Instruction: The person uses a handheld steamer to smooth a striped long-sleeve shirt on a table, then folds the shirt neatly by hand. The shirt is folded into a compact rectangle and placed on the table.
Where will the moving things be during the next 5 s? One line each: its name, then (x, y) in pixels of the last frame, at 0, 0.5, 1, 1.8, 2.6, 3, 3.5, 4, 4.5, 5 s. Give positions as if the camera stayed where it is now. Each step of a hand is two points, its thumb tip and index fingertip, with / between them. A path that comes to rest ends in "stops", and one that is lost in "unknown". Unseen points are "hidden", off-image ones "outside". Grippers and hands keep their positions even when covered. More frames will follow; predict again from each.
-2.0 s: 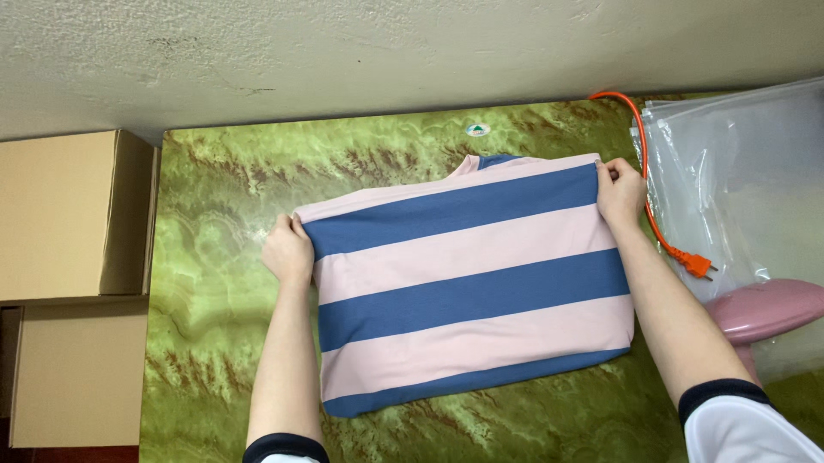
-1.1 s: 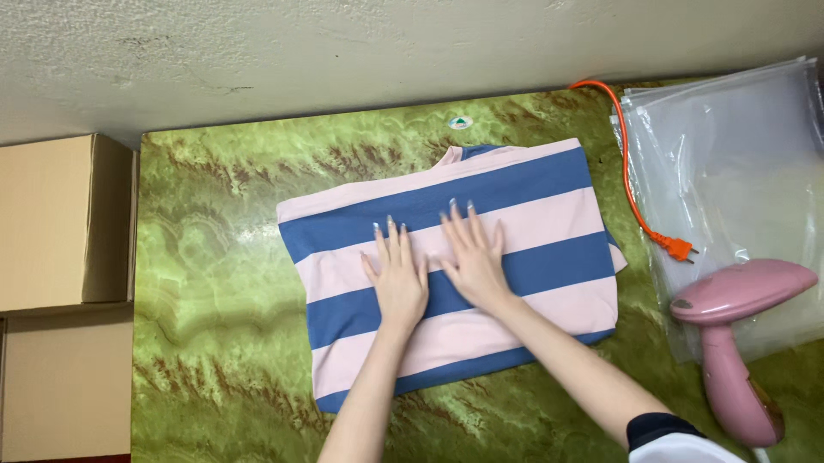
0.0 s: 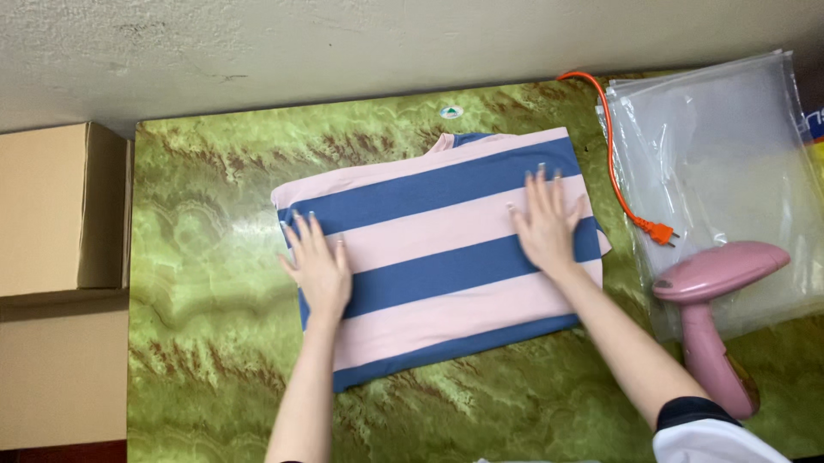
pink and blue striped shirt: (440, 255) (446, 267) (449, 278) (445, 274) (453, 282) outside (469, 367) (463, 347) (459, 334) (434, 292)
left hand: (341, 242)/(314, 216) (365, 360)/(345, 328) (420, 374)/(402, 334) (359, 387)/(362, 350) (334, 367)/(340, 355) (290, 458)/(290, 453) (363, 316)/(350, 284) (383, 312)/(370, 275) (366, 290)/(347, 259) (327, 324)/(295, 310)
right hand: (511, 208)/(526, 178) (520, 305)/(531, 270) (494, 329)/(498, 293) (559, 322)/(547, 289) (611, 300)/(585, 288) (727, 354)/(727, 351) (515, 257)/(522, 227) (492, 270)/(502, 234) (497, 277)/(519, 246) (424, 231)/(443, 188)

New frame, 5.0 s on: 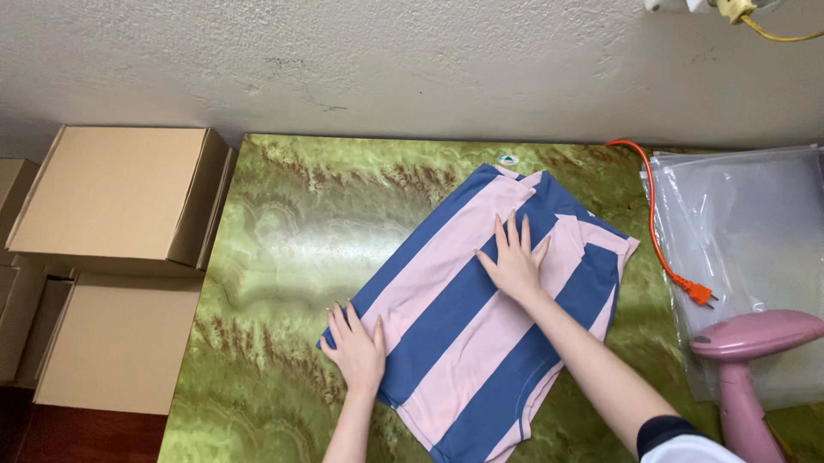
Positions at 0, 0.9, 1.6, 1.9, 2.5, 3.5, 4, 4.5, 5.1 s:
pink and blue striped shirt: (479, 306) (492, 316) (516, 358) (510, 341) (537, 394) (521, 319) stops
left hand: (377, 321)/(350, 304) (402, 372)/(391, 380) outside/(411, 436) outside/(435, 438) outside (493, 304)/(493, 270) (440, 279)/(434, 252) (452, 335)/(444, 299) (433, 309)/(458, 288)
right hand: (476, 250)/(497, 215) (487, 356)/(499, 304) outside/(546, 433) (578, 452)/(563, 431) outside (492, 298)/(499, 265) (586, 301)/(616, 282) (525, 328)/(543, 289) (577, 379)/(582, 334)

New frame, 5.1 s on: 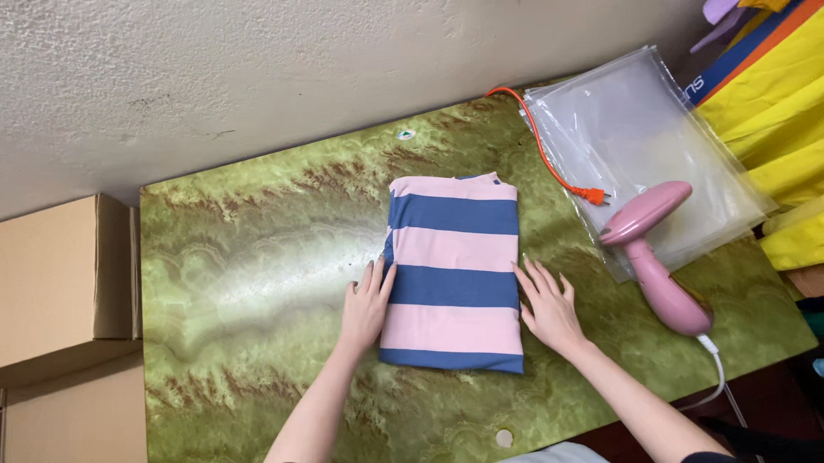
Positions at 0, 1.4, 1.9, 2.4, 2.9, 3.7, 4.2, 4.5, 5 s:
pink and blue striped shirt: (453, 275) (461, 273) (459, 272) (461, 272) (462, 265) (460, 270) (455, 283) (456, 298) (421, 326)
left hand: (378, 292)/(394, 266) (412, 262)/(403, 269) (399, 258)/(401, 267) (408, 249)/(403, 249) (439, 249)/(421, 231) (411, 285)/(393, 267) (449, 307)/(447, 324) (432, 318)/(418, 321) (404, 349)/(394, 348)
right hand: (523, 308)/(513, 267) (519, 259)/(516, 262) (515, 271)/(521, 274) (502, 245)/(517, 237) (475, 247)/(484, 218) (493, 241)/(515, 209) (462, 260)/(495, 242) (467, 300)/(500, 296) (432, 342)/(448, 331)

